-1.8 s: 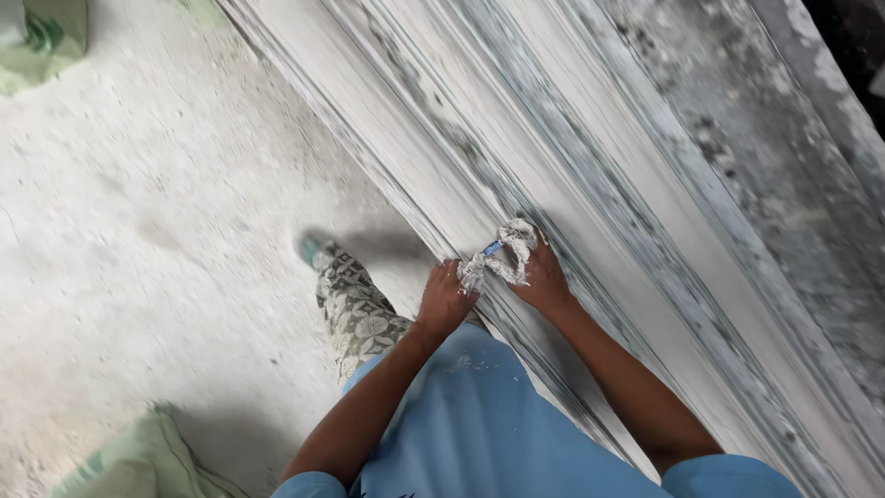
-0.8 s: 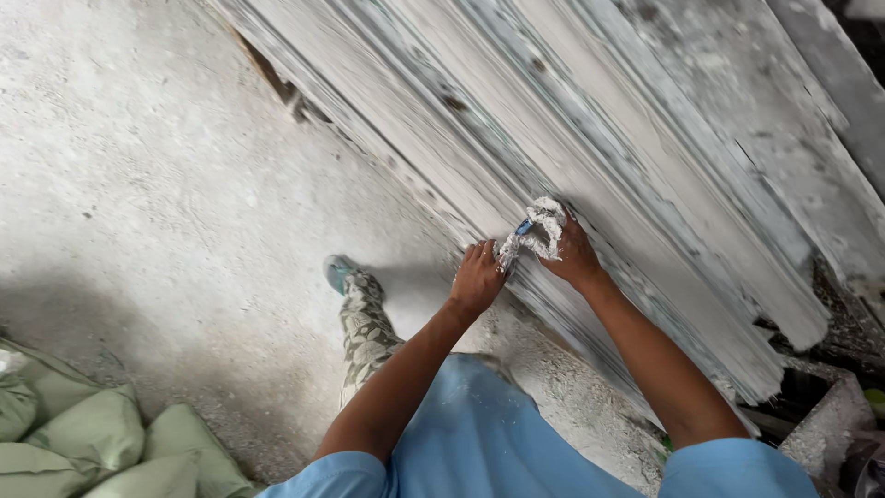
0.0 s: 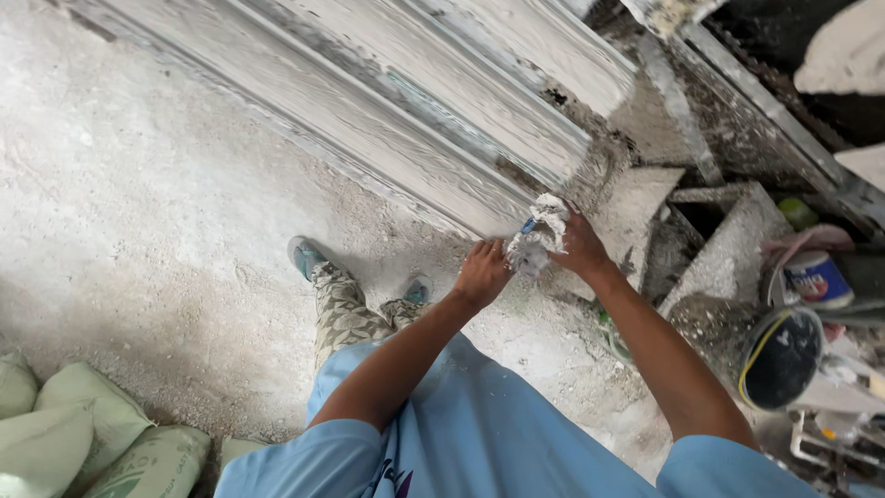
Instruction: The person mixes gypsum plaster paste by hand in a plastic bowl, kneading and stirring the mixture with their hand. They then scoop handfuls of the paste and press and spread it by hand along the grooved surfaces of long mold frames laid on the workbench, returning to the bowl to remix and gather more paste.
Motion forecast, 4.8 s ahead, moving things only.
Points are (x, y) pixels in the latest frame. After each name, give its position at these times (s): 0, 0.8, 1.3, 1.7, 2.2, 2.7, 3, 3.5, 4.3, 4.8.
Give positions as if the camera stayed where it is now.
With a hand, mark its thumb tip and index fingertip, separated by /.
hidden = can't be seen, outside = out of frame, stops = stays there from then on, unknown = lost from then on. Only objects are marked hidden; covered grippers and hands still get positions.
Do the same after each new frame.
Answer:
curved blue plastic scraper: (528, 227) (616, 271) (454, 172) (223, 114) outside outside outside outside outside outside
left hand: (518, 266)/(514, 249) (603, 294)/(608, 278) (439, 212)/(439, 192) (231, 157)/(236, 150) outside outside outside outside outside outside
right hand: (538, 251)/(534, 217) (640, 265)/(670, 267) (674, 214)/(739, 195) (360, 145)/(345, 108) outside outside outside outside outside outside

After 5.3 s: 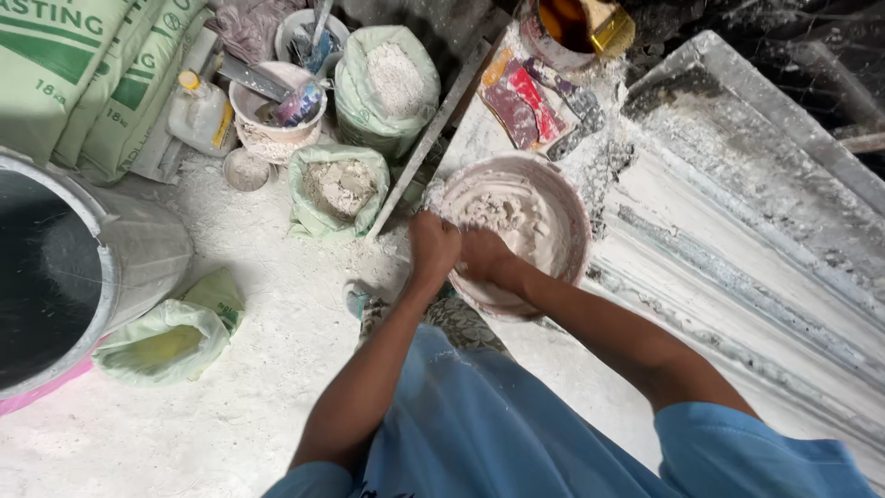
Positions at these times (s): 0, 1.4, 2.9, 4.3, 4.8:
curved blue plastic scraper: (434, 201) (426, 208) (422, 193) (389, 226) (411, 225)
orange plastic plaster bowl: (512, 234) (501, 233) (481, 261) (481, 235) (494, 231)
left hand: (445, 224)/(443, 232) (432, 233)/(428, 245) (440, 209)/(439, 222) (406, 239)/(416, 246) (426, 244)/(430, 259)
right hand: (464, 265)/(467, 258) (457, 219)/(462, 213) (439, 267)/(438, 263) (524, 248)/(521, 235) (461, 253)/(460, 244)

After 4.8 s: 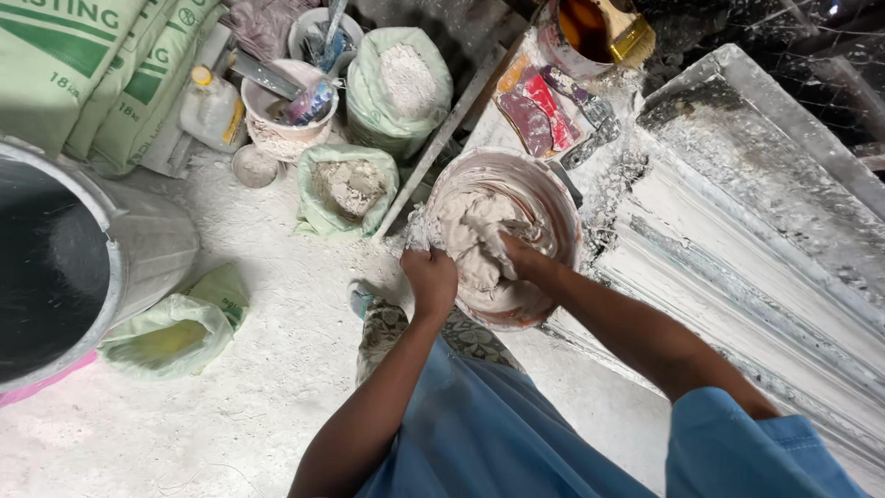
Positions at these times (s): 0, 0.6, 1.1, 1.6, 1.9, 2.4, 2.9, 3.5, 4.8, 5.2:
curved blue plastic scraper: (419, 231) (417, 225) (422, 211) (399, 231) (398, 224) (409, 228) (415, 217) (419, 236) (423, 227) (427, 237)
orange plastic plaster bowl: (502, 238) (501, 237) (509, 228) (497, 229) (488, 222) (497, 210) (503, 211) (504, 214) (512, 230) (509, 228)
left hand: (434, 250)/(438, 265) (432, 246)/(434, 262) (438, 230)/(440, 239) (424, 242)/(427, 234) (417, 228)/(416, 211) (433, 239)/(429, 238) (447, 237)/(449, 236) (446, 250)/(454, 255) (442, 246)/(446, 255) (450, 249)/(461, 265)
right hand: (468, 259)/(467, 250) (456, 223)/(454, 218) (510, 246)/(507, 242) (500, 265)/(492, 256) (458, 261)/(445, 261) (474, 235)/(467, 229) (443, 223)/(435, 214) (536, 208)/(529, 202) (526, 219)/(520, 213) (487, 258)/(484, 251)

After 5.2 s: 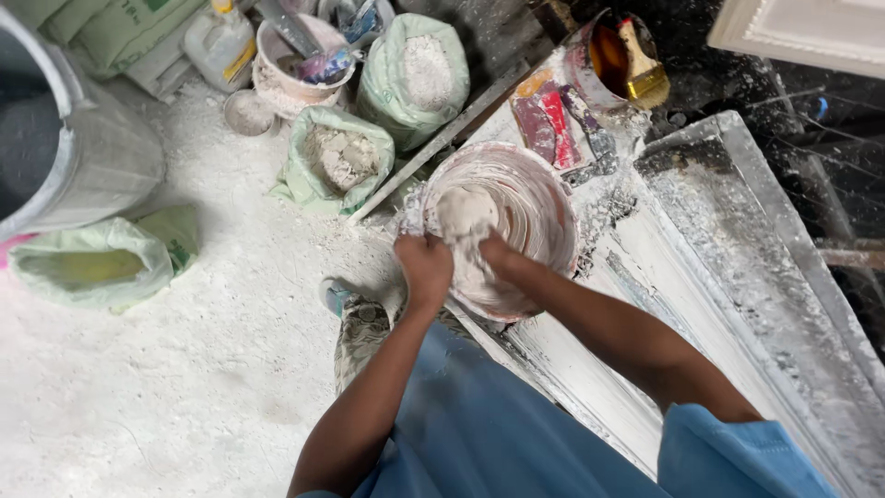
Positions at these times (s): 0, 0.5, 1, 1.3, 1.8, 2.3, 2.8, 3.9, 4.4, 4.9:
curved blue plastic scraper: (413, 219) (418, 214) (424, 212) (421, 203) (423, 214) (421, 205) (417, 181) (425, 190) (432, 202) (409, 226)
orange plastic plaster bowl: (496, 231) (501, 240) (497, 242) (500, 248) (504, 246) (506, 253) (489, 241) (495, 227) (494, 248) (499, 254)
left hand: (434, 237)/(440, 256) (428, 234)/(429, 243) (422, 228)/(427, 227) (429, 221)/(428, 233) (438, 230)/(442, 248) (428, 223)/(437, 216) (419, 205)/(415, 216) (417, 216)/(417, 223) (431, 231)/(428, 245) (424, 255)/(422, 213)
right hand: (465, 260)/(464, 253) (481, 243)/(481, 233) (470, 234)/(468, 224) (489, 283)/(485, 278) (469, 293)/(466, 282) (497, 256)/(495, 244) (499, 249)/(490, 241) (441, 209)/(437, 197) (479, 216)/(471, 207) (445, 228)/(428, 214)

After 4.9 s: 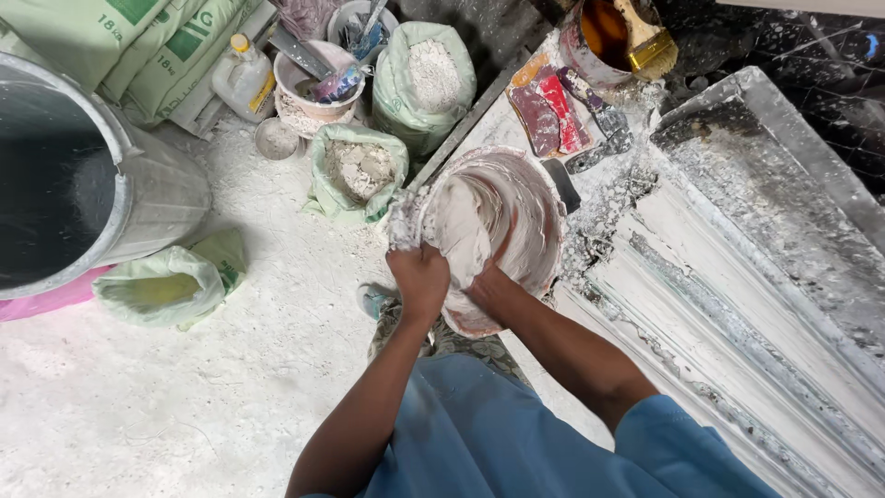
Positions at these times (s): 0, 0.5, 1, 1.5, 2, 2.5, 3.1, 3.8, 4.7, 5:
curved blue plastic scraper: (405, 221) (365, 232) (395, 270) (459, 247) (471, 313) (611, 475) outside outside outside outside
orange plastic plaster bowl: (488, 239) (466, 216) (451, 197) (407, 181) (392, 218) stops
left hand: (423, 248)/(417, 207) (396, 232)/(382, 207) (425, 275)/(398, 256) (498, 259)/(469, 258) (491, 328)/(480, 332) outside/(628, 494) outside outside outside outside
right hand: (448, 220)/(430, 209) (491, 210)/(484, 194) (618, 310)/(611, 290) (660, 384)/(654, 363) (705, 426)/(702, 401) (795, 488)/(788, 459) outside outside outside outside

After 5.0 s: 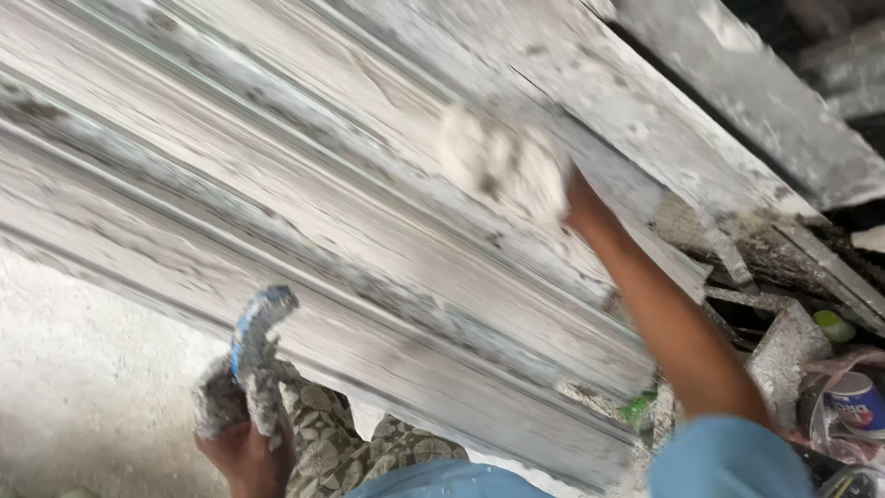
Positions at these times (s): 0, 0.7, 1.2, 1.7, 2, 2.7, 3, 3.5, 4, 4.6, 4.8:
curved blue plastic scraper: (257, 329) outside outside outside outside outside stops
left hand: (271, 376)/(257, 357) outside outside outside outside outside outside unknown
right hand: (506, 179)/(522, 125) outside outside outside outside outside outside outside outside outside outside

